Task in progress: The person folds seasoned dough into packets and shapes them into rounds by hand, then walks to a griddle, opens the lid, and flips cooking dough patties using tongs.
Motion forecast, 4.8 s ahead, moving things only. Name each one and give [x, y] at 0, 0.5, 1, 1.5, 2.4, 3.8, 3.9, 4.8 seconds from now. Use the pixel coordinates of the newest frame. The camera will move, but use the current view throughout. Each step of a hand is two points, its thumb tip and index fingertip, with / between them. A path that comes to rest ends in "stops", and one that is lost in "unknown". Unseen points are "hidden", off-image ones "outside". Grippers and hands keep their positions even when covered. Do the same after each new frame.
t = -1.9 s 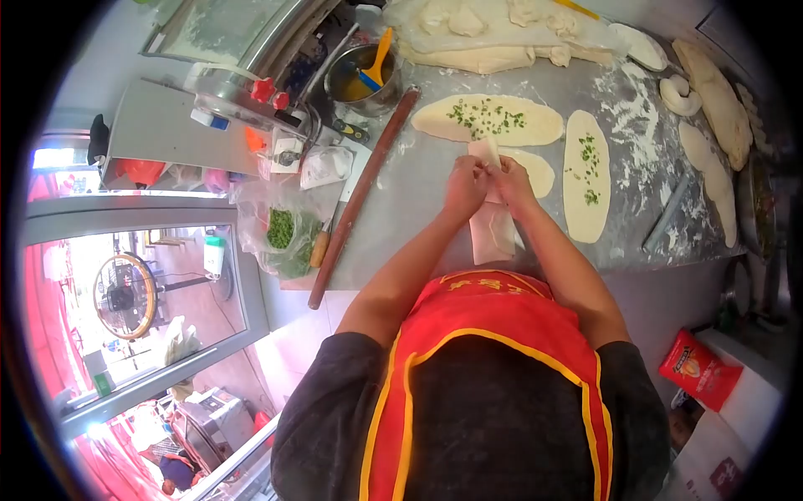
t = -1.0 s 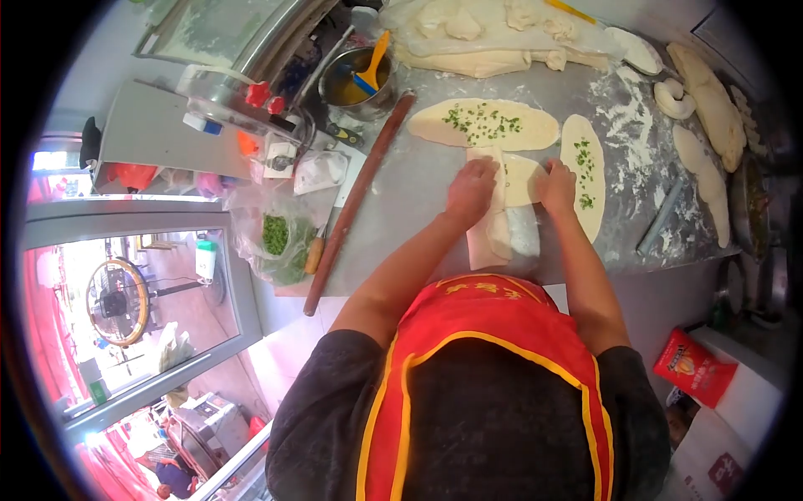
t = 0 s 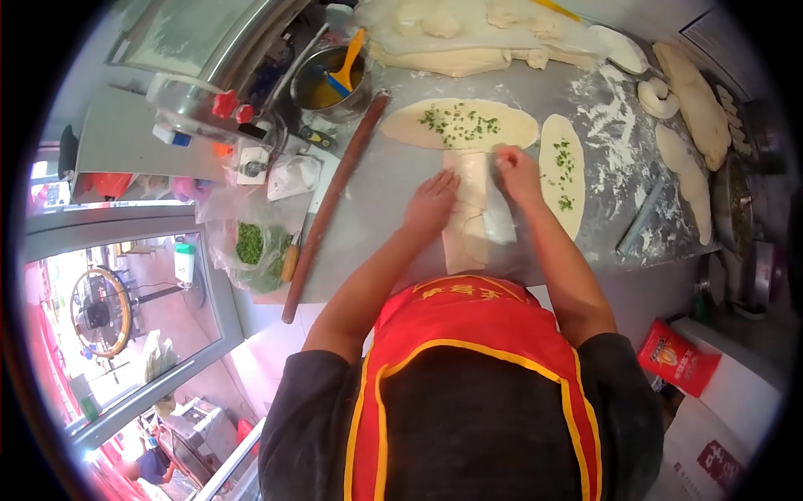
scallion-filled dough packet: [460, 125] [460, 125] [458, 122] [480, 118] [486, 118] [489, 121] [489, 121] [462, 92]
scallion-filled dough piece: [562, 174] [562, 174] [562, 174] [562, 174] [562, 174] [562, 174] [562, 174] [557, 190]
left hand: [451, 197]/[456, 181] [391, 135]/[380, 126] [404, 118]/[394, 116] [448, 114]/[443, 107] [475, 113]/[466, 112] [472, 128]/[466, 126] [478, 125]/[467, 125] [449, 91]/[435, 84]
right hand: [500, 161]/[499, 155] [536, 140]/[538, 139] [506, 128]/[501, 120] [458, 139]/[458, 114] [475, 104]/[467, 110] [493, 113]/[492, 107] [497, 120]/[493, 109] [560, 112]/[560, 103]

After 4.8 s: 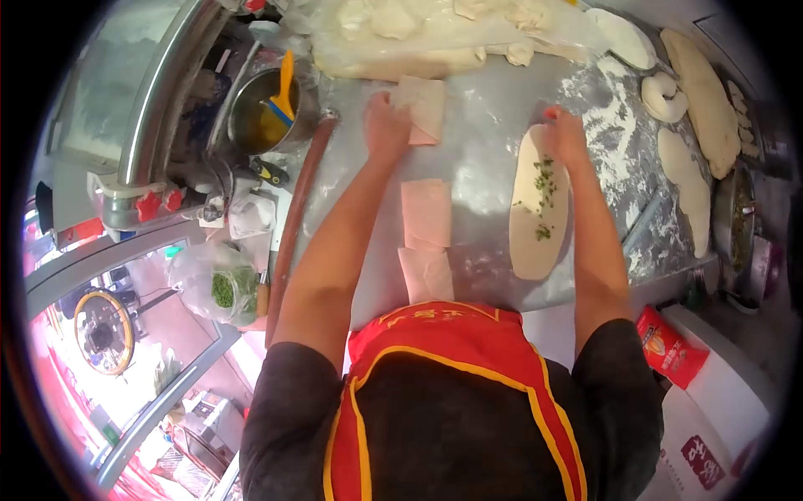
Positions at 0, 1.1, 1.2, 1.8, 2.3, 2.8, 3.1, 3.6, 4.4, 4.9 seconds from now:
scallion-filled dough piece: [540, 200] [543, 224] [543, 224] [544, 247] [538, 246] [540, 272] [538, 260] [533, 262] [539, 280] [526, 250]
left hand: [406, 106]/[390, 96] [531, 174]/[534, 158] [530, 172]/[533, 158] [520, 235]/[532, 225] [523, 214]/[527, 202] [527, 266]/[534, 253] [533, 262]/[541, 235] [531, 264]/[532, 232] [521, 291]/[523, 273] [495, 276]/[505, 264]
right hand: [544, 122]/[545, 110] [555, 181]/[557, 161] [553, 183]/[555, 165] [560, 239]/[554, 227] [552, 224]/[554, 208] [553, 275]/[559, 256] [531, 260]/[552, 234] [543, 259]/[558, 234] [549, 286]/[554, 273] [548, 266]/[547, 263]

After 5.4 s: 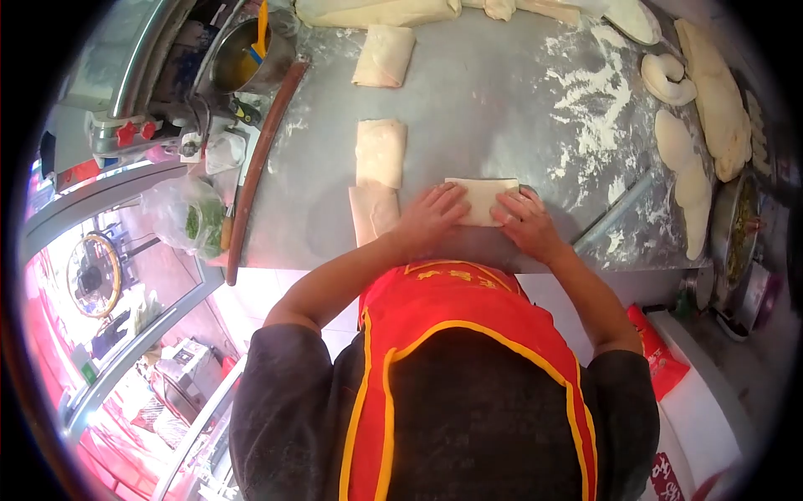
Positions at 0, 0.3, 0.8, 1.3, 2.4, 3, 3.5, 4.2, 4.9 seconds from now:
scallion-filled dough piece: [482, 202] [482, 193] [483, 162] [477, 52] [483, 160] [487, 175] [485, 172] [489, 183] [486, 196]
left hand: [455, 229]/[465, 205] [458, 213]/[465, 194] [462, 174]/[458, 156] [448, 61]/[463, 40] [478, 133]/[484, 128] [477, 193]/[483, 159] [467, 154]/[470, 129] [474, 199]/[468, 196] [473, 218]/[483, 197]
right hand: [506, 223]/[499, 211] [513, 200]/[505, 190] [503, 174]/[504, 156] [505, 62]/[495, 44] [494, 179]/[487, 167] [495, 189]/[497, 166] [507, 152]/[509, 129] [520, 185]/[527, 169] [491, 219]/[496, 197]

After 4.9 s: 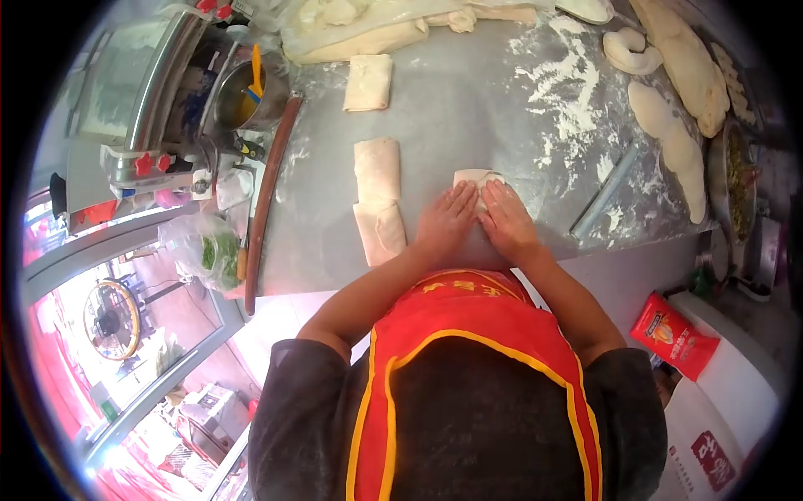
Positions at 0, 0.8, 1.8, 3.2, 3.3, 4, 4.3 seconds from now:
scallion-filled dough piece: [378, 170] [378, 170] [378, 170] [378, 170] [370, 167] [366, 165] [345, 160]
scallion-filled dough piece: [478, 192] [489, 162] [471, 133] [467, 82] stops
left hand: [470, 215]/[475, 193] [477, 185]/[480, 166] [493, 140]/[484, 108] [361, 174]/[349, 180] [368, 177]/[355, 184] [364, 171]/[362, 166] [340, 153]/[336, 149]
right hand: [486, 212]/[487, 190] [525, 175]/[495, 170] [502, 87]/[485, 108] [419, 120]/[421, 104] [389, 148]/[391, 130] [378, 155]/[376, 146] [355, 145]/[359, 141]

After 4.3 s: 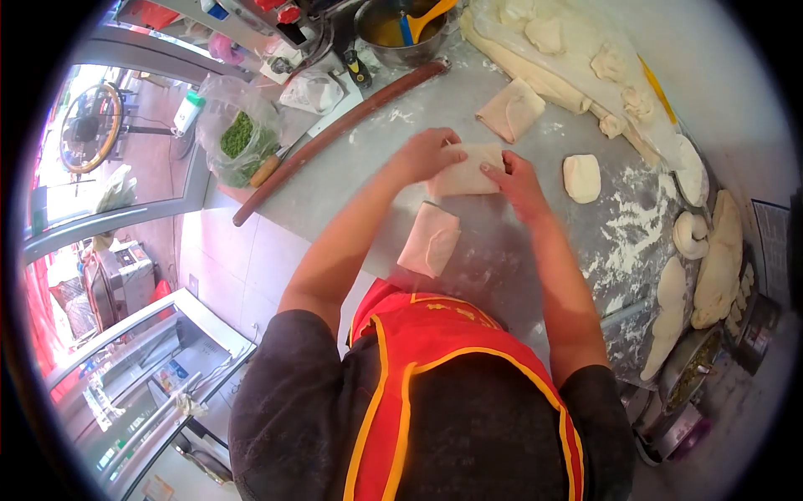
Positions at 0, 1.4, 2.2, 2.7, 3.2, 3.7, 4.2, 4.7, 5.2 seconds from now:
scallion-filled dough piece: [467, 170] [531, 239] [531, 245] [533, 240] [527, 226] [530, 245] [534, 246] [531, 249] [503, 201]
left hand: [461, 157]/[455, 148] [536, 262]/[545, 231] [531, 233]/[546, 223] [523, 246]/[535, 231] [489, 216]/[491, 211] [540, 224]/[534, 220] [517, 265]/[536, 247] [541, 245]/[533, 233] [504, 192]/[497, 189]
right hand: [484, 164]/[484, 160] [554, 245]/[552, 244] [549, 241]/[558, 222] [546, 244]/[553, 229] [543, 219]/[550, 223] [551, 228]/[557, 220] [525, 272]/[543, 255] [549, 286]/[539, 277] [551, 253]/[574, 238]

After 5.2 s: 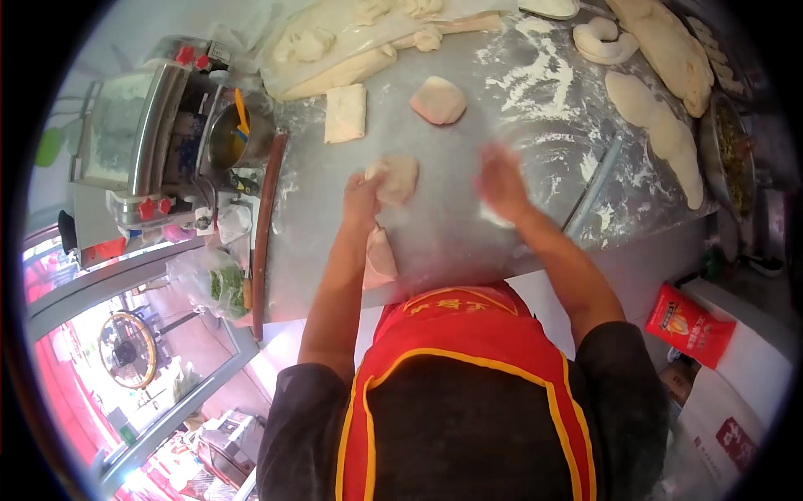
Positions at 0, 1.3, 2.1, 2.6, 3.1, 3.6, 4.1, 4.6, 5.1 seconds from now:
scallion-filled dough piece: [393, 180] [453, 166] [454, 188] [452, 204] [411, 169] [371, 130] stops
scallion-filled dough packet: [345, 113] [345, 113] [345, 113] [345, 113] [345, 113] [350, 114] [310, 114] [266, 189] [302, 207]
long wooden rolling pin: [262, 233] [262, 233] [262, 233] [262, 233] [262, 233] [262, 233] [263, 242] [261, 296] [279, 275]
left hand: [381, 175]/[378, 177] [477, 168]/[461, 134] [429, 188]/[417, 173] [447, 188]/[443, 191] [362, 196]/[353, 187] [308, 235]/[301, 229] [264, 251]/[252, 249] [268, 322]/[257, 321] [280, 296]/[271, 295]
right hand: [476, 180]/[483, 150] [493, 144]/[475, 166] [473, 180]/[479, 176] [450, 187]/[457, 170] [416, 188]/[401, 158] [355, 106]/[368, 97] [309, 117]/[318, 96] [273, 198]/[264, 183] [303, 200]/[303, 191]

